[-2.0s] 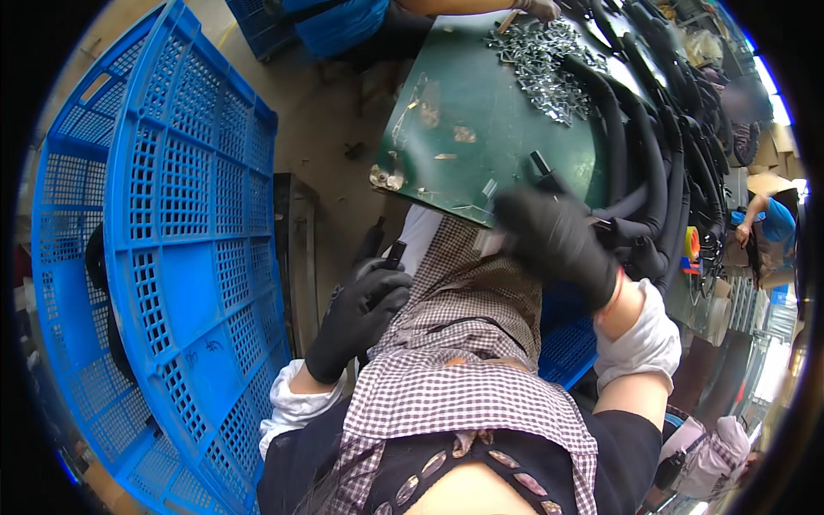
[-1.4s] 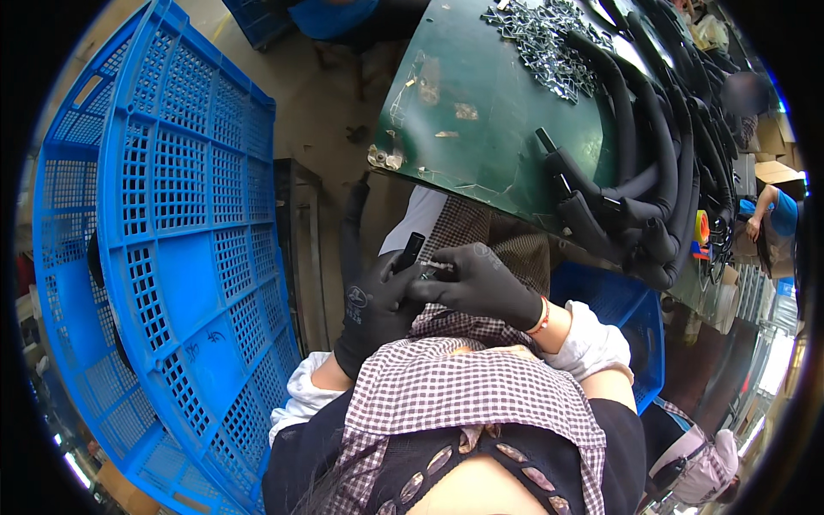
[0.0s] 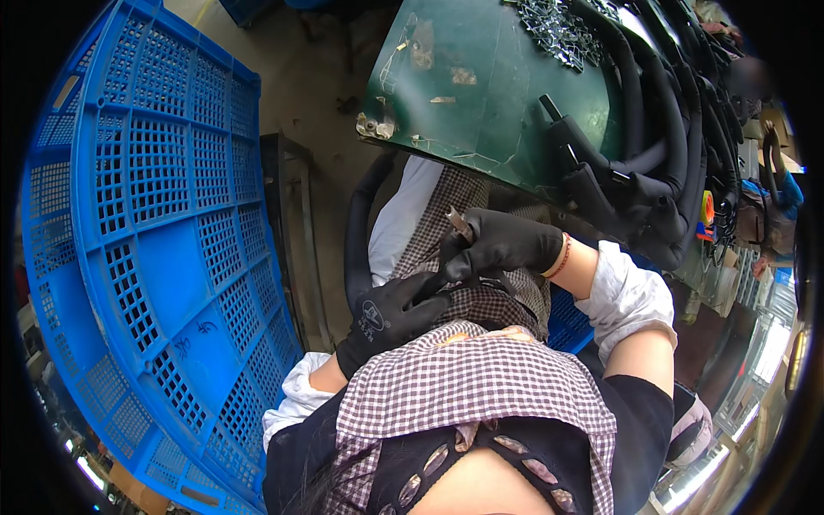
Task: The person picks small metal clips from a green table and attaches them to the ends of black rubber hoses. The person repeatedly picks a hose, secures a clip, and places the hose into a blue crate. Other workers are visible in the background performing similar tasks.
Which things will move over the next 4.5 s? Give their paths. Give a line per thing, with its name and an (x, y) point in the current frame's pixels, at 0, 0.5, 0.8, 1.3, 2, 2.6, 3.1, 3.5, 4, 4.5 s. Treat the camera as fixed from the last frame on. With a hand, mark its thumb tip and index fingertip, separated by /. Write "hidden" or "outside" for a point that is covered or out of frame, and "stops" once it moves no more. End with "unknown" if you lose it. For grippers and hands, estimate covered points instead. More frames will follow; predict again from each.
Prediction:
black foam-covered curved hose: (357, 245) (361, 240) (361, 241) (362, 219) (599, 264) (653, 344) (474, 421) (498, 404) hidden hidden
black foam-covered curved hose: (695, 148) (695, 148) (695, 148) (695, 148) (695, 148) (695, 148) (695, 148) (695, 148) (695, 148) (788, 260)
flat metal insertion tool: (460, 224) (550, 228) (552, 212) (571, 196) (651, 246) (605, 416) (475, 433) (523, 427) (669, 280) (629, 258)
left hand: (436, 318)/(446, 297) (430, 311)/(444, 294) (434, 318)/(448, 299) (398, 286)/(410, 268) outside (635, 164)/(628, 149) (631, 303)/(623, 295) (612, 324)/(613, 319) (582, 272)/(588, 262) (524, 230)/(533, 213)
right hand: (449, 278)/(447, 277) (483, 263)/(477, 252) (490, 269)/(483, 262) (514, 226)/(514, 208) (566, 257)/(579, 221) (616, 367)/(629, 370) (486, 421)/(472, 428) (527, 419)/(525, 425) (673, 281)/(675, 268) (735, 276)/(744, 272)

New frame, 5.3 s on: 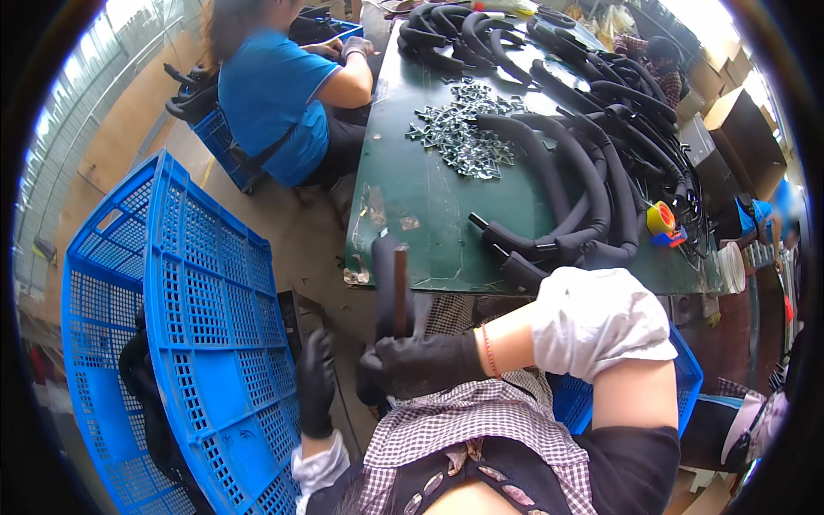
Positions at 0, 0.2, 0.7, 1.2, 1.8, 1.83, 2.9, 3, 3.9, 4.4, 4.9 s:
black foam-covered curved hose: (385, 290) (398, 308) (377, 326) (359, 325) (361, 328) (361, 329) (352, 338) (354, 340) (361, 347) (365, 355) (366, 353)
flat metal insertion tool: (400, 303) (390, 321) (449, 183) (436, 158) (472, 162) (472, 163) (423, 343) (422, 355) (428, 329) (434, 355) (434, 352)
small metal spring clip: hidden hidden hidden hidden (446, 160) (446, 161) (407, 352) (405, 362) (414, 348) (422, 358) (428, 367)
left hand: (322, 349)/(322, 334) (374, 308)/(384, 289) (380, 346)/(369, 307) (382, 339)/(358, 315) (381, 343)/(365, 323) (382, 344)/(365, 324) (411, 363)/(401, 343) (413, 369)/(402, 349) (427, 382)/(404, 348) (444, 411)/(428, 375) (445, 410)/(425, 373)
right hand: (388, 385)/(384, 365) (371, 402)/(368, 390) (395, 210)/(396, 201) (426, 165)/(423, 158) (444, 171)/(451, 163) (443, 174)/(452, 166) (419, 359)/(426, 346) (416, 368)/(423, 353) (420, 356)/(421, 343) (443, 383)/(446, 376) (441, 385)/(440, 381)

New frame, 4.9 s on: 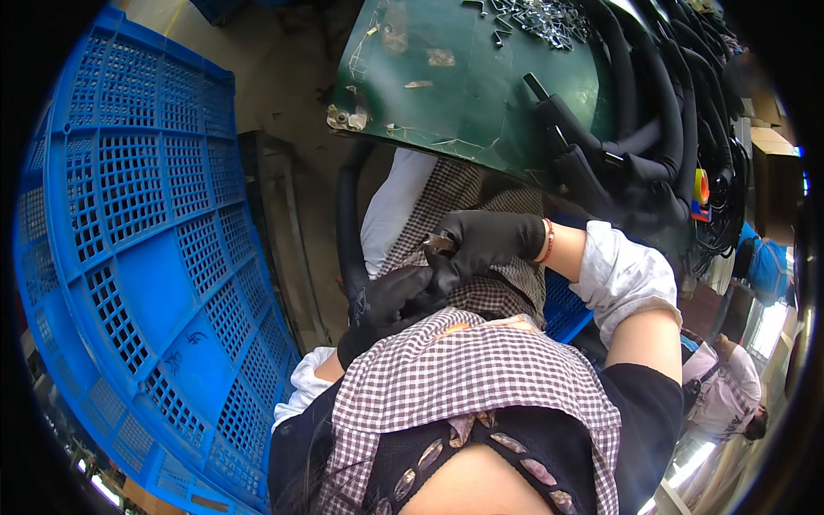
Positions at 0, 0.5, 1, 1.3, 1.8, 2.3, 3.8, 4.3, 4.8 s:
black foam-covered curved hose: (348, 232) (343, 238) (342, 245) (339, 250) (339, 258) (341, 247) (349, 233) stops
flat metal insertion tool: (440, 242) (444, 248) (440, 249) (437, 247) (438, 232) (439, 239) (464, 217) (441, 222) (421, 234)
small metal spring clip: (431, 266) (435, 276) hidden hidden hidden (414, 231) (423, 242) (427, 274) hidden
left hand: (439, 319)/(426, 272) (433, 308)/(418, 265) (441, 308)/(416, 259) (439, 295)/(411, 248) (424, 294)/(411, 261) (432, 274)/(426, 249) (426, 272)/(408, 241) (421, 293)/(412, 256) (419, 291)/(405, 257)
right hand: (443, 291)/(441, 283) (439, 292)/(430, 270) (427, 279)/(425, 264) (425, 275)/(424, 256) (424, 263)/(427, 258) (428, 250)/(418, 222) (446, 247)/(446, 236) (430, 268)/(438, 263) (416, 274)/(416, 270)

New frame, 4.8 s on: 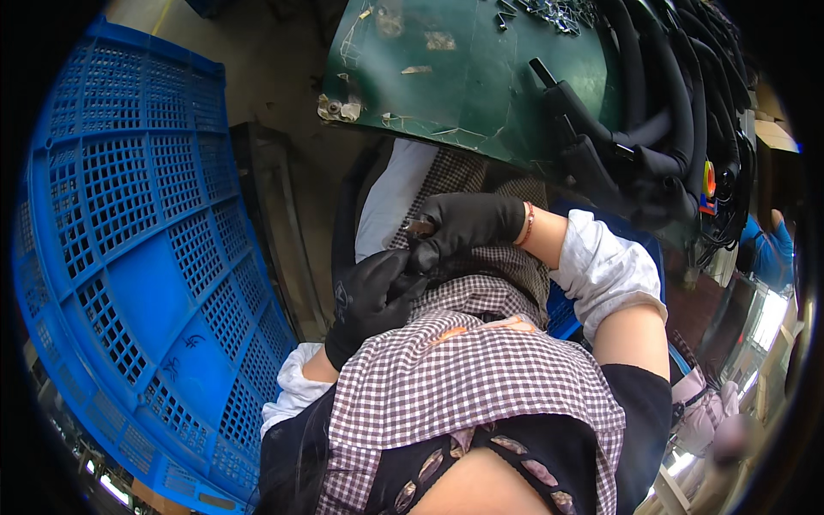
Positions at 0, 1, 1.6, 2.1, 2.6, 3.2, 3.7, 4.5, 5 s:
flat metal insertion tool: (421, 228) (448, 226) (457, 240) (459, 217) (457, 253) (436, 248) (442, 234) (536, 198) (563, 205)
small metal spring clip: hidden hidden (430, 240) (432, 240) (439, 251) (433, 262) (428, 271) hidden hidden
left hand: (420, 287)/(405, 253) (420, 288)/(401, 250) (428, 293)/(420, 248) (433, 286)/(421, 248) (436, 286)/(428, 242) (431, 294)/(412, 225) (443, 294)/(400, 226) (445, 305)/(430, 241) (447, 301)/(430, 234)
right hand: (417, 271)/(416, 266) (432, 257)/(425, 248) (437, 263)/(430, 241) (440, 254)/(421, 230) (454, 264)/(434, 247) (441, 267)/(437, 256) (455, 258)/(450, 232) (476, 271)/(472, 267) (486, 266)/(479, 259)

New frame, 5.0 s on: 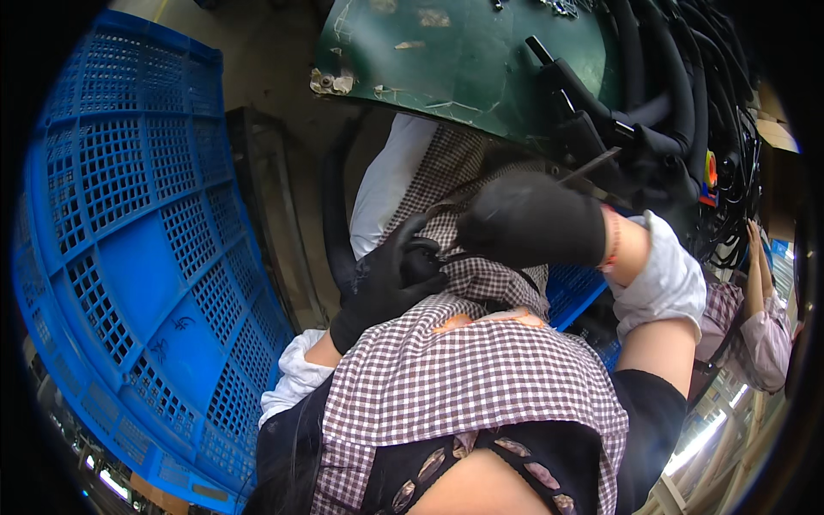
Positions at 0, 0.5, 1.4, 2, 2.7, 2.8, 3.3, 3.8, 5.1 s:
black foam-covered curved hose: (335, 225) (282, 294) (384, 321) (357, 190) (330, 188) (322, 183) (323, 200) (323, 191) (338, 206)
flat metal insertion tool: (560, 180) (447, 149) (556, 217) (449, 261) (545, 29) (540, 30) (411, 252) (431, 219) (462, 199)
small metal spring clip: hidden (502, 1) (502, 1) (502, 1) (490, 6) (481, 26) (398, 248) (413, 225) (438, 238)
left hand: (442, 282)/(424, 211) (258, 459)/(209, 391) (267, 235)/(281, 235) (434, 274)/(430, 222) (396, 237)/(363, 185) (393, 239)/(350, 183) (402, 250)/(404, 217) (409, 252)/(403, 223) (436, 276)/(422, 235)
right hand: (482, 242)/(474, 236) (441, 183)/(439, 134) (533, 211)/(525, 207) (421, 257)/(418, 241) (488, 10)/(499, 7) (496, 8)/(501, 7) (421, 258)/(428, 228) (404, 259)/(413, 243) (455, 252)/(440, 222)

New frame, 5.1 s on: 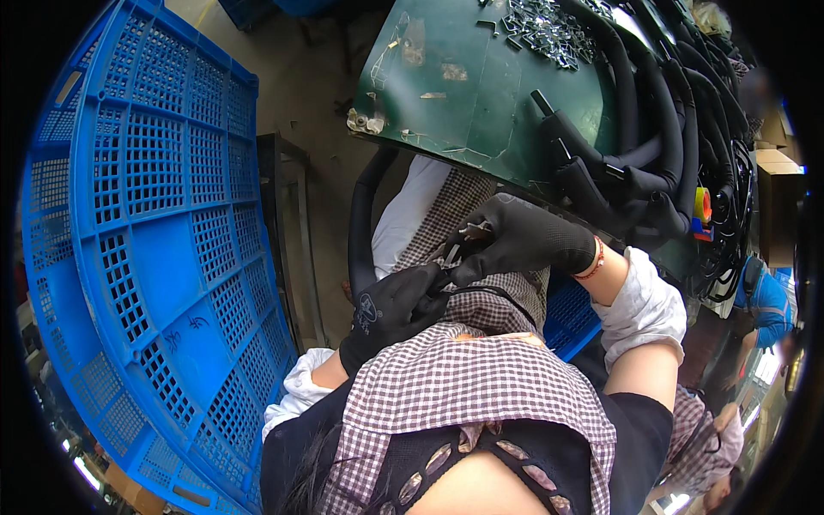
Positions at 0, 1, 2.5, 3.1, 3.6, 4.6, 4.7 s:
black foam-covered curved hose: (360, 232) (364, 232) (247, 43) (590, 335) (484, 418) hidden hidden
flat metal insertion tool: (470, 233) (446, 251) (494, 229) (606, 371) (493, 436) (684, 207) (677, 204)
left hand: (443, 304)/(433, 264) (440, 303)/(428, 270) (265, 293)/(225, 269) (731, 323)/(739, 242) (625, 328)/(624, 307) (550, 260)/(556, 242) (535, 251)/(541, 233)
right hand: (461, 279)/(450, 253) (464, 275)/(457, 266) (484, 251)/(489, 208) (582, 353)/(607, 341) (504, 424)/(498, 432) (679, 200)/(670, 199) (675, 197)/(665, 198)

